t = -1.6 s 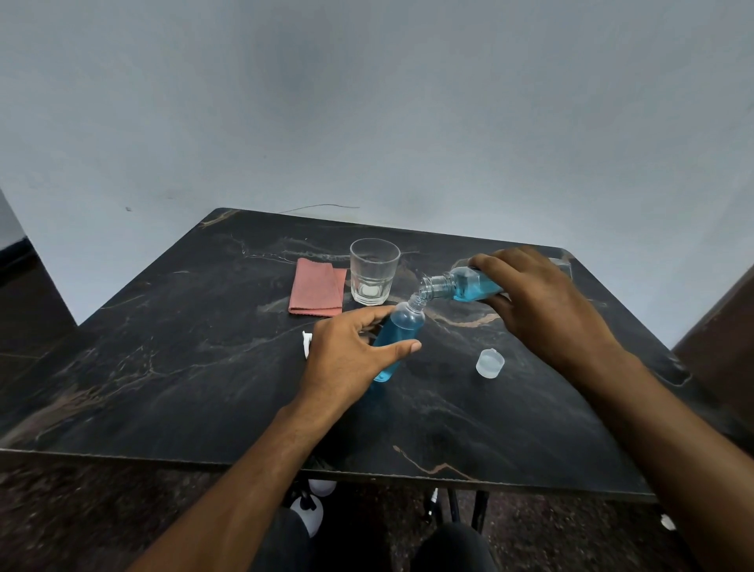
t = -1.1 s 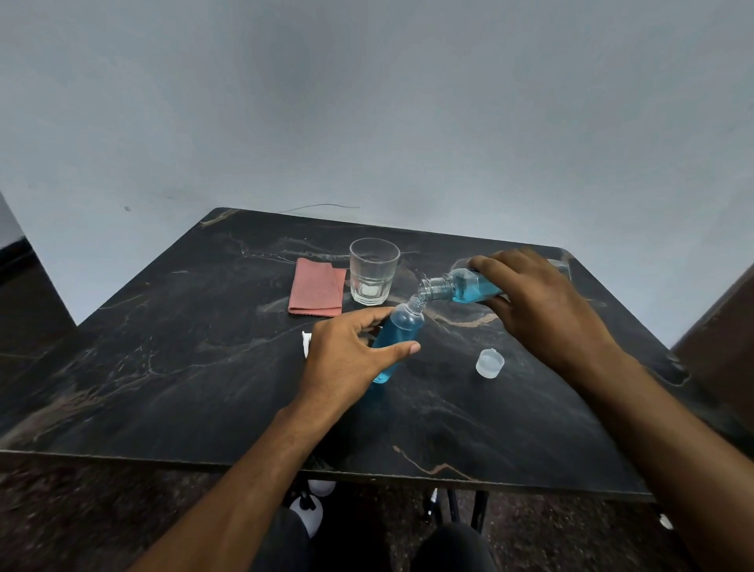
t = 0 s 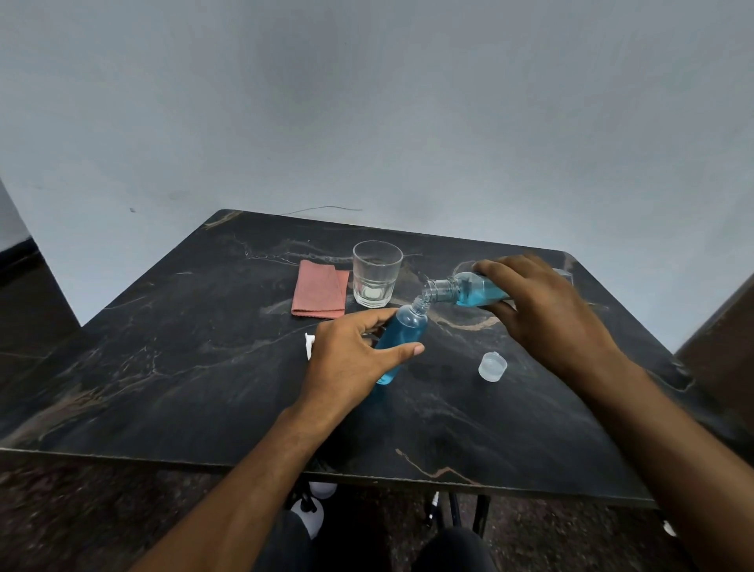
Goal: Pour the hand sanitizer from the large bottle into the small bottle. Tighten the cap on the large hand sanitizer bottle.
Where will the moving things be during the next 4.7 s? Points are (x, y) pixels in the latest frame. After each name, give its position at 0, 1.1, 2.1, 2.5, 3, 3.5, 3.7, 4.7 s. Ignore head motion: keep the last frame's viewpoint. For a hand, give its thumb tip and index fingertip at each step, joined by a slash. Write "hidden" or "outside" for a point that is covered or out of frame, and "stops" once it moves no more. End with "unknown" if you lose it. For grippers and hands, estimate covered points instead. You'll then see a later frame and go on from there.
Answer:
large clear sanitizer bottle: (491, 287) (490, 290) (463, 336) stops
small blue bottle: (401, 339) (398, 332) (387, 343) (387, 348) (388, 349) (394, 344) stops
left hand: (419, 346)/(399, 303) (413, 333)/(391, 298) (395, 340)/(378, 312) (392, 350)/(379, 318) (393, 355)/(377, 322) (359, 341)/(342, 314) (303, 327)/(305, 315) (467, 327)/(448, 265)
right hand: (486, 307)/(482, 269) (471, 313)/(484, 267) (458, 340)/(460, 307) (454, 351)/(455, 310) (461, 375)/(461, 313) (516, 326)/(507, 295) (524, 303)/(519, 273) (485, 393)/(495, 356)

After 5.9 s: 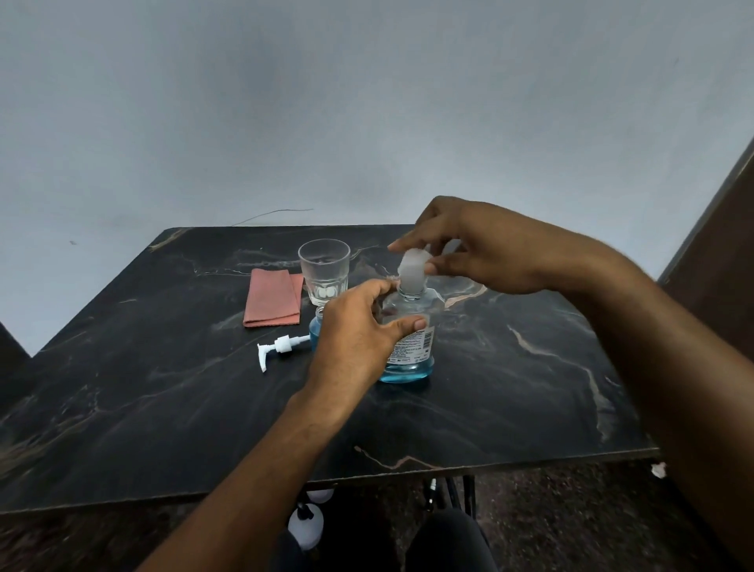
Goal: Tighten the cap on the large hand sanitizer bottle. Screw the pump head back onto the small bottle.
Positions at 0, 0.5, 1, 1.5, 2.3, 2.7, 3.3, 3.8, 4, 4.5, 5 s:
large clear sanitizer bottle: (411, 333) (407, 334) (401, 332) (368, 341) stops
small blue bottle: (316, 329) (316, 329) (316, 329) (316, 329) (298, 371) (287, 375) (314, 351) stops
white pump head: (283, 344) (283, 344) (283, 344) (283, 344) (283, 345) (272, 344) (282, 182) (323, 201) (313, 246) (318, 297) (324, 301)
left hand: (425, 319)/(396, 282) (425, 317)/(393, 279) (423, 329)/(381, 261) (240, 344)/(239, 325) (340, 371)/(327, 368) (327, 370)/(326, 376) (346, 366)/(325, 340) (345, 368)/(323, 340) (346, 367)/(321, 338) (344, 364)/(319, 335) (344, 367)/(324, 341)
right hand: (423, 266)/(392, 246) (387, 273)/(424, 264) (392, 226)/(444, 246) (286, 284)/(280, 279) (269, 345)/(262, 322) (250, 321)/(254, 320) (284, 187)/(293, 191) (313, 207)/(330, 206) (301, 251)/(317, 247) (308, 309)/(319, 297) (307, 311)/(333, 307)

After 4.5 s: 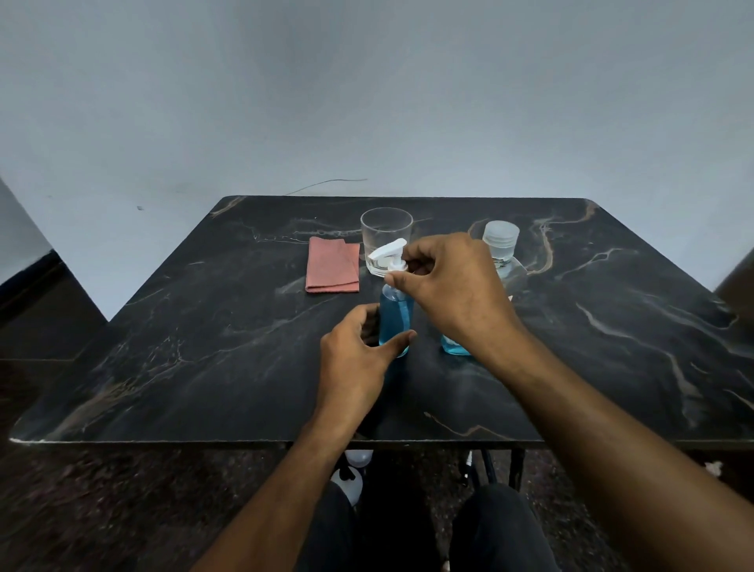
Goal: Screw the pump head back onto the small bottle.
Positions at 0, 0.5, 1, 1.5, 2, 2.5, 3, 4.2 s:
left hand: (412, 332)/(385, 303) (412, 335)/(390, 309) (406, 337)/(391, 316) (409, 338)/(393, 320) (409, 339)/(391, 317) (408, 338)/(391, 317) (407, 339)/(391, 318) (411, 336)/(394, 310)
right hand: (385, 273)/(395, 262) (382, 276)/(407, 273) (381, 276)/(407, 285) (379, 272)/(408, 275) (376, 274)/(403, 278) (377, 277)/(406, 274) (377, 274)/(405, 279) (409, 265)/(423, 242)

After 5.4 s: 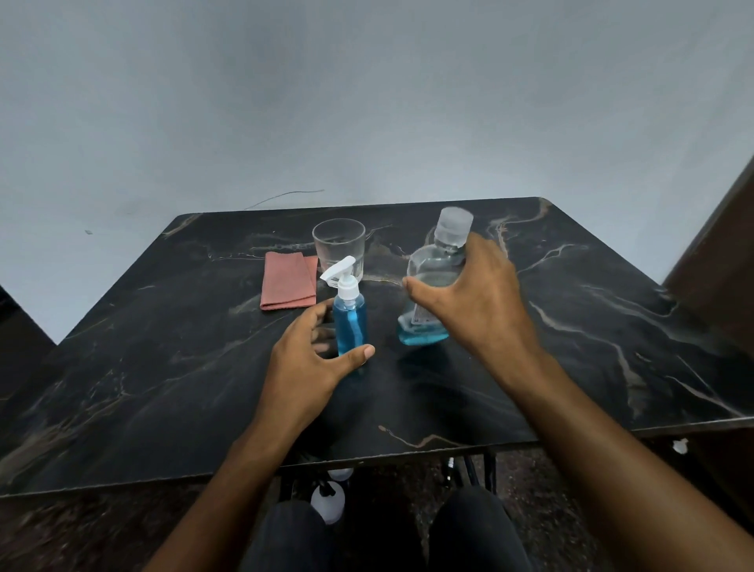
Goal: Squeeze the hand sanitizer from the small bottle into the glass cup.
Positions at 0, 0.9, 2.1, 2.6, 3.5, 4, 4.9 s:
large clear sanitizer bottle: (432, 289) (430, 234) stops
small blue bottle: (350, 328) (351, 327) (350, 328) (350, 328) (399, 322) (408, 325) (406, 315)
translucent bottle cap: (454, 225) (440, 183) stops
white pump head: (346, 282) (346, 284) (347, 283) (346, 284) (378, 263) (381, 275) (384, 271)
clear glass cup: (339, 248) (339, 248) (341, 246) (326, 241) (310, 323) (322, 316) (329, 317)
left hand: (372, 349)/(337, 298) (358, 340)/(327, 287) (368, 259)/(320, 232) (357, 250)/(317, 229) (342, 336)/(318, 288) (349, 331)/(321, 285) (357, 329)/(326, 283)
right hand: (404, 280)/(442, 242) (408, 222)/(445, 202) (365, 337)/(359, 280) (334, 332)/(343, 290) (368, 306)/(375, 237) (374, 313)/(364, 245) (376, 304)/(366, 247)

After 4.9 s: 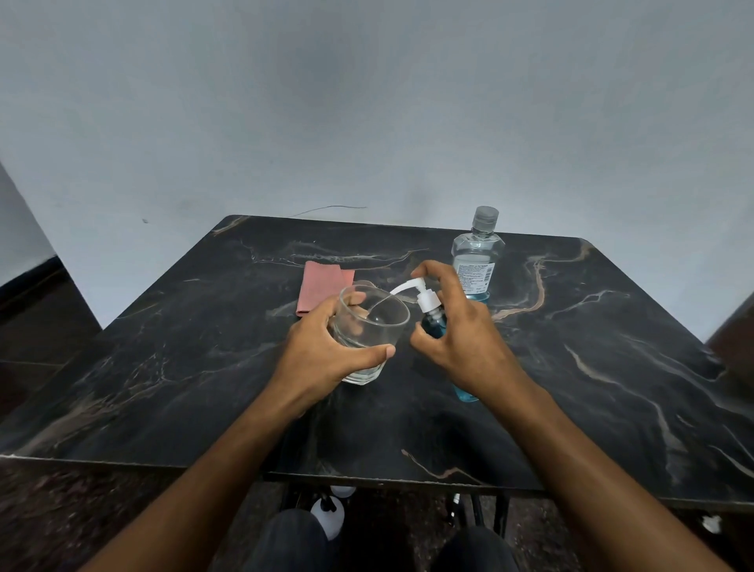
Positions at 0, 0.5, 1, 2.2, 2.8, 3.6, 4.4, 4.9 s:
small blue bottle: (443, 342) (443, 342) (443, 341) (442, 340) (444, 335) (452, 325) (444, 295) (423, 275)
white pump head: (425, 296) (426, 295) (427, 294) (429, 296) (434, 278) (455, 264) (452, 250) (433, 238)
clear glass cup: (368, 334) (368, 334) (368, 334) (370, 333) (364, 324) (385, 276) (380, 276) (377, 277)
left hand: (393, 350)/(366, 300) (390, 352)/(363, 300) (391, 353)/(365, 303) (393, 348)/(367, 298) (387, 338)/(358, 293) (408, 283)/(372, 252) (405, 293)/(355, 252) (383, 304)/(329, 253)
right hand: (413, 327)/(413, 272) (415, 328)/(413, 269) (418, 327)/(414, 269) (418, 325)/(416, 273) (423, 317)/(431, 241) (426, 303)/(469, 226) (426, 277)/(472, 214) (412, 261)/(445, 212)

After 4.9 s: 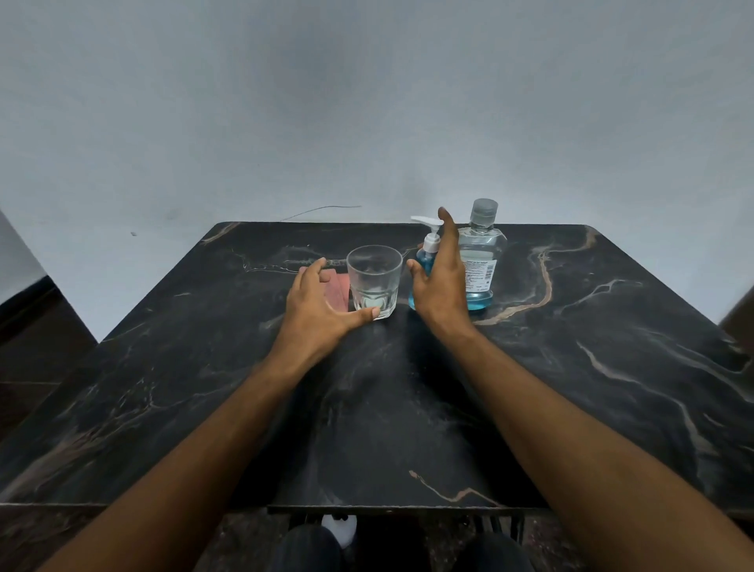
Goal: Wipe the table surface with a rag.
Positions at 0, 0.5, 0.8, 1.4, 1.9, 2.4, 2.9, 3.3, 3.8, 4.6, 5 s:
folded pink rag: (336, 291) (336, 291) (336, 291) (302, 287) (292, 308) (435, 375) (418, 432) (491, 370) (522, 384) (415, 397) (494, 392)
left hand: (381, 311)/(322, 259) (372, 325)/(317, 267) (323, 299)/(303, 277) (281, 315)/(285, 293) (261, 328)/(278, 292) (389, 355)/(392, 326) (382, 335)/(388, 316) (382, 343)/(375, 319) (370, 359)/(360, 331) (360, 352)/(350, 325) (352, 362)/(333, 323)
right hand: (410, 263)/(442, 209) (409, 284)/(445, 225) (433, 275)/(445, 220) (289, 314)/(307, 295) (307, 330)/(299, 324) (446, 398)/(415, 348) (380, 437)/(341, 403) (477, 380)/(454, 343) (513, 390)/(490, 347) (399, 402)/(370, 362) (483, 396)/(454, 353)

